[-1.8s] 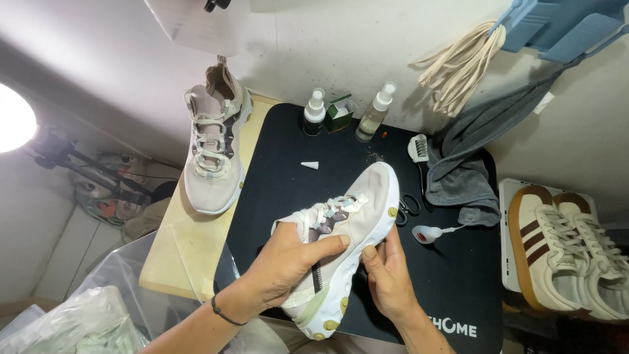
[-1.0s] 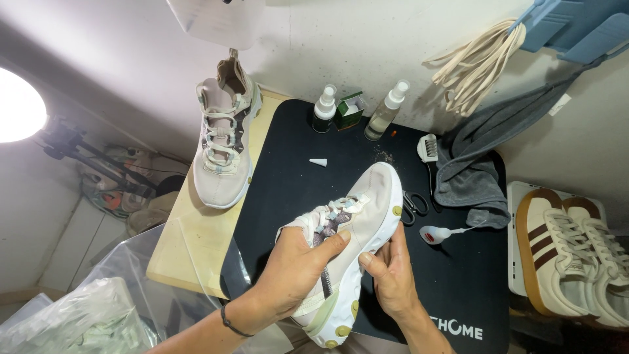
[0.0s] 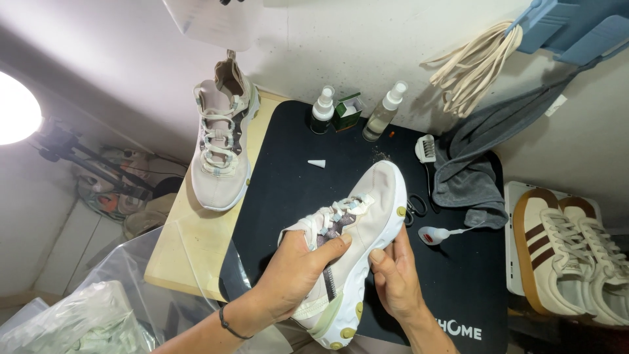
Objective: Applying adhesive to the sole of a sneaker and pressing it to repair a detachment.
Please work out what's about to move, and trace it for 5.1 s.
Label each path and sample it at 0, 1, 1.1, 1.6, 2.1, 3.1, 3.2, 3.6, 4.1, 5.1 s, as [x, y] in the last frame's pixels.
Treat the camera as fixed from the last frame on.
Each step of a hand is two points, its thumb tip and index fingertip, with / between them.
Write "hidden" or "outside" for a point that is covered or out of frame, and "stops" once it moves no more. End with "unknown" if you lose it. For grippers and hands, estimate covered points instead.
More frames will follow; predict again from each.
left hand: [351, 236]/[358, 221] [346, 242]/[360, 232] [343, 238]/[359, 228] [340, 250]/[350, 252] [352, 250]/[364, 230] [356, 235]/[358, 219] [353, 233]/[357, 223] [355, 233]/[360, 220] [363, 243]/[367, 224] [362, 245]/[356, 234]
right hand: [372, 251]/[375, 208] [369, 249]/[373, 209] [373, 245]/[371, 211] [372, 246]/[368, 216] [372, 238]/[370, 210] [361, 253]/[370, 209] [361, 253]/[370, 209] [360, 255]/[368, 210] [375, 255]/[372, 216] [364, 252]/[381, 212]

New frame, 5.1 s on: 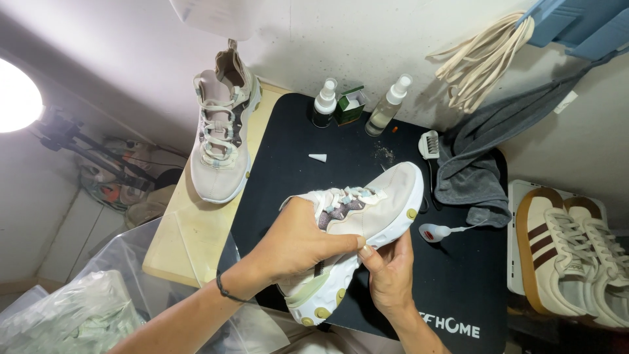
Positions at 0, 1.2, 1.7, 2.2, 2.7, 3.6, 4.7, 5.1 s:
beige sneaker with white sole: [346, 237] [343, 242] [338, 245] [338, 241] [339, 251] [335, 249] stops
left hand: [361, 240]/[355, 229] [356, 241]/[355, 232] [351, 248]/[347, 240] [344, 241]/[356, 224] [370, 334]/[373, 237] [359, 281]/[374, 234] [367, 234]/[368, 223] [361, 234]/[356, 231]
right hand: [364, 247]/[382, 207] [362, 251]/[379, 207] [357, 256]/[373, 212] [362, 250]/[372, 204] [373, 256]/[375, 201] [370, 233]/[366, 199] [361, 235]/[362, 200] [369, 235]/[359, 202]

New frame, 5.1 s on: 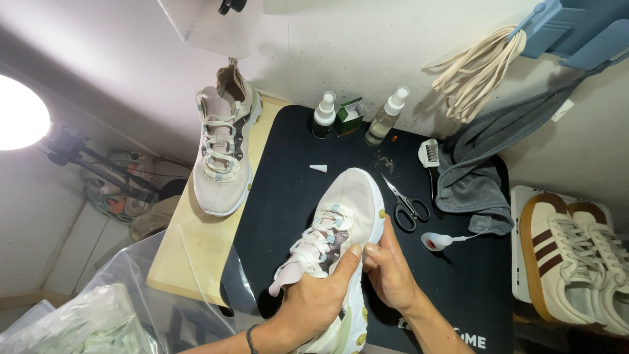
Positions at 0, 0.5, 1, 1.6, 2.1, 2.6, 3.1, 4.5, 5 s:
beige sneaker with white sole: [332, 261] [331, 263] [330, 263] [332, 256] [331, 257] [326, 257] [326, 255] [332, 254] [337, 246]
left hand: [359, 245]/[355, 242] [362, 251]/[354, 257] [355, 251]/[348, 269] [360, 253]/[349, 255] [365, 265]/[378, 231] [345, 246]/[356, 226] [348, 244]/[355, 221] [358, 249]/[360, 234] [368, 268]/[366, 234]
right hand: [368, 245]/[358, 211] [372, 236]/[358, 206] [374, 237]/[359, 209] [379, 244]/[368, 203] [376, 243]/[369, 199] [373, 244]/[364, 212] [369, 246]/[361, 212] [373, 241]/[358, 225] [382, 242]/[370, 221]

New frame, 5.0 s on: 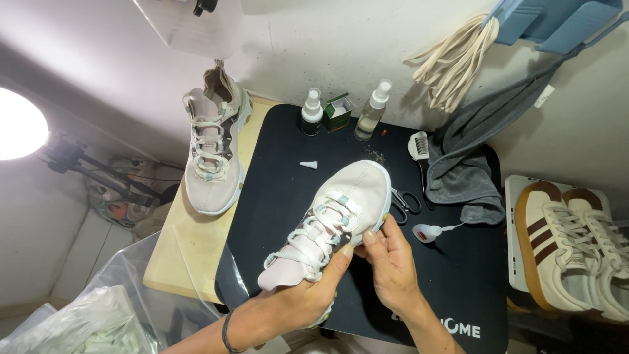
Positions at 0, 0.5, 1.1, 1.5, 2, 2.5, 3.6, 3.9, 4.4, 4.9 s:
beige sneaker with white sole: [323, 238] [320, 239] [311, 246] [309, 247] [309, 247] [311, 245] [310, 246] [312, 246] stops
left hand: [352, 257]/[351, 225] [354, 259]/[367, 227] [340, 249]/[353, 218] [326, 241]/[338, 238] [329, 243]/[341, 244] [329, 244]/[325, 255] [335, 259]/[335, 229] [340, 275]/[335, 226] [321, 295]/[325, 288] [330, 258]/[374, 241]
right hand: [367, 233]/[357, 213] [359, 227]/[355, 207] [352, 229]/[346, 209] [352, 235]/[348, 224] [354, 233]/[346, 220] [355, 232]/[349, 221] [352, 231]/[346, 214] [353, 230]/[347, 214] [362, 226]/[354, 213] [359, 229]/[351, 210]

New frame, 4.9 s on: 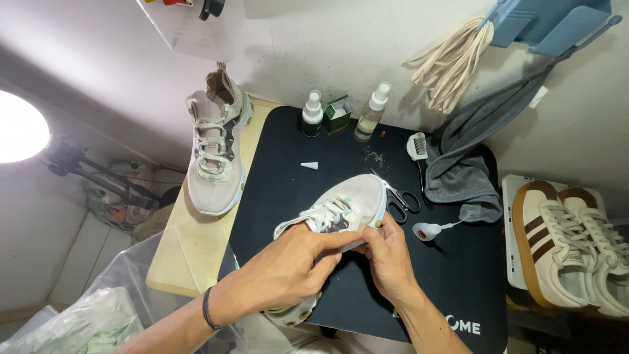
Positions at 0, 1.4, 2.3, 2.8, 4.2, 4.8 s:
beige sneaker with white sole: [319, 242] [313, 238] [307, 229] [293, 223] [294, 219] [297, 217]
small white glue bottle with long nozzle: [427, 231] [427, 231] [427, 231] [408, 246] [465, 229] [440, 210]
left hand: [334, 255]/[376, 238] [340, 235]/[348, 227] [334, 234]/[340, 220] [317, 220]/[323, 208] [321, 218]/[323, 205] [324, 218]/[326, 204]
right hand: [360, 227]/[352, 209] [361, 234]/[352, 213] [427, 241]/[466, 232] [395, 253]/[393, 239] [458, 235]/[451, 230] [430, 213]/[431, 208]

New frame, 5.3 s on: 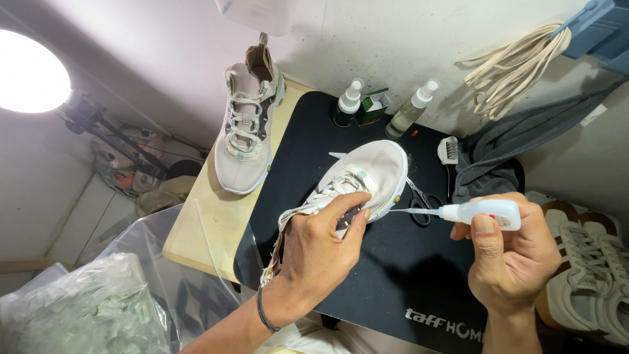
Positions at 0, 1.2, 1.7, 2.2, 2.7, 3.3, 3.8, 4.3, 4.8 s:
small white glue bottle with long nozzle: [484, 213] [479, 200] [482, 199] [484, 198] [485, 198] [481, 195] [479, 191] stops
right hand: [481, 214]/[479, 213] [478, 200]/[477, 204] [479, 198]/[481, 204] [481, 198]/[484, 200] [482, 197]/[484, 203] [479, 195]/[480, 196] [477, 192]/[475, 195] stops

